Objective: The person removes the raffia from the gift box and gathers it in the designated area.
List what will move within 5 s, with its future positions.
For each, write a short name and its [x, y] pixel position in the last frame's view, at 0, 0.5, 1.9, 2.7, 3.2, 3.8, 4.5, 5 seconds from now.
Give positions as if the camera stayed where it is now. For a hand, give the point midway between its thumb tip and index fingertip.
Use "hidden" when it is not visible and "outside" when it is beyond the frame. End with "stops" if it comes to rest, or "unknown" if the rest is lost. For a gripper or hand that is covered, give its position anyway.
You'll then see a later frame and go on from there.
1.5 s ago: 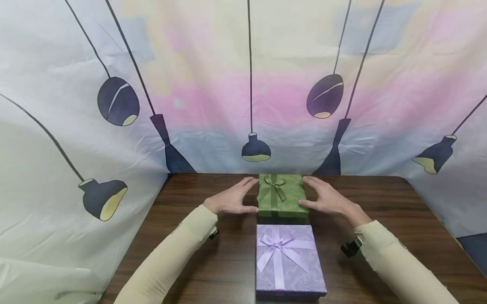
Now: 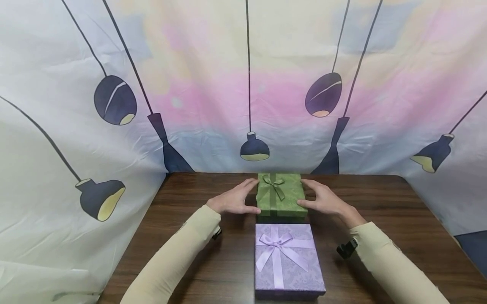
green gift box lid with bow: [281, 193] [281, 192] [281, 191] [282, 187] [281, 184] [281, 180] [282, 177] [280, 175]
left hand: [254, 196] [254, 195] [254, 194] [252, 190] [252, 189] [250, 186] stops
right hand: [294, 191] [293, 190] [296, 187] [298, 182] [300, 179] [299, 176] [300, 173] [301, 172]

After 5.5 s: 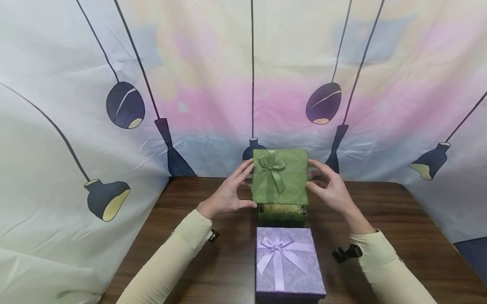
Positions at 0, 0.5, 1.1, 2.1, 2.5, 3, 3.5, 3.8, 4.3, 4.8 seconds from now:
green gift box lid with bow: [280, 177] [279, 176] [278, 175] [276, 172] [274, 172] [270, 173] [268, 172] [266, 170] [261, 167] [258, 168]
left hand: [250, 185] [248, 179] [245, 174] [242, 173] [241, 171] [237, 169] [236, 171] [234, 173] [228, 174] [226, 177]
right hand: [302, 172] [302, 170] [301, 171] [300, 171] [298, 171] [293, 172] [291, 173] [289, 173] [283, 176] [280, 178]

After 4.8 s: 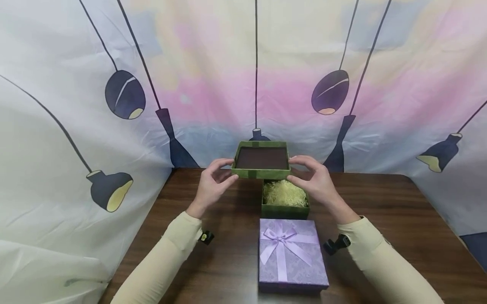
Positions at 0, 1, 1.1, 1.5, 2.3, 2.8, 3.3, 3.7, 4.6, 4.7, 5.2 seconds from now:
green gift box lid with bow: [262, 160] [249, 168] [249, 168] [246, 169] [241, 170] [239, 171] [235, 175] [235, 179] [233, 185] stops
left hand: [229, 169] [218, 176] [217, 177] [215, 178] [210, 181] [209, 181] [207, 184] [206, 187] [203, 194] stops
right hand: [283, 170] [269, 177] [268, 177] [265, 178] [259, 176] [256, 175] [252, 179] [251, 181] [247, 188] stops

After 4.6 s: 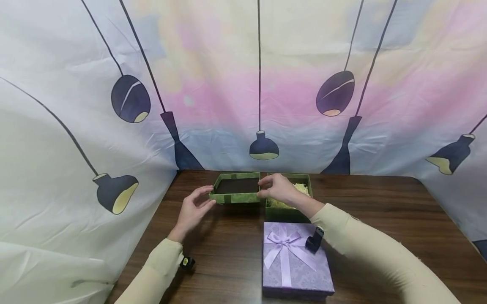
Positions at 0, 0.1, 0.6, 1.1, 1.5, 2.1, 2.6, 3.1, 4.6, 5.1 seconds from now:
green gift box lid with bow: [237, 187] [236, 188] [235, 190] [233, 191] [236, 208] stops
left hand: [207, 196] [207, 196] [206, 199] [204, 201] [206, 202] [212, 197] [222, 194] [235, 195] [257, 193] [260, 192]
right hand: [251, 191] [250, 191] [249, 192] [247, 194] [245, 194] [251, 186] [258, 184] [268, 183] [278, 185] [278, 185]

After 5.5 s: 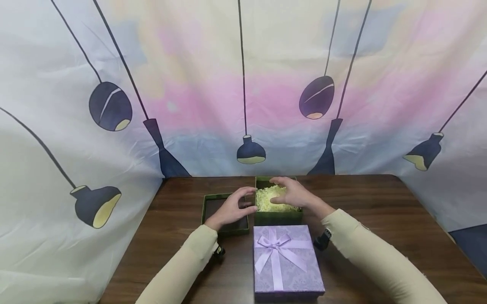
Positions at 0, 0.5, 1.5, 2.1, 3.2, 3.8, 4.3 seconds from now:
right hand: [264, 191] [260, 196] [260, 204] [260, 206] [260, 206] [262, 206] [263, 209]

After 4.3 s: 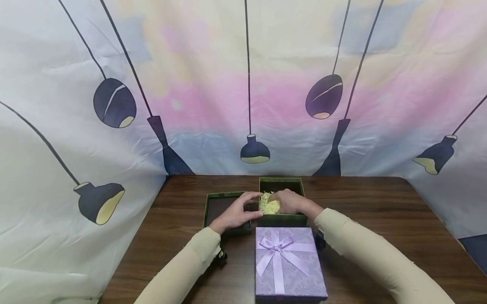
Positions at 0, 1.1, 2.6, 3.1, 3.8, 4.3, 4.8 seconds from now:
right hand: [266, 210] [264, 210] [264, 208] [264, 207] [264, 203] [265, 200] [267, 196]

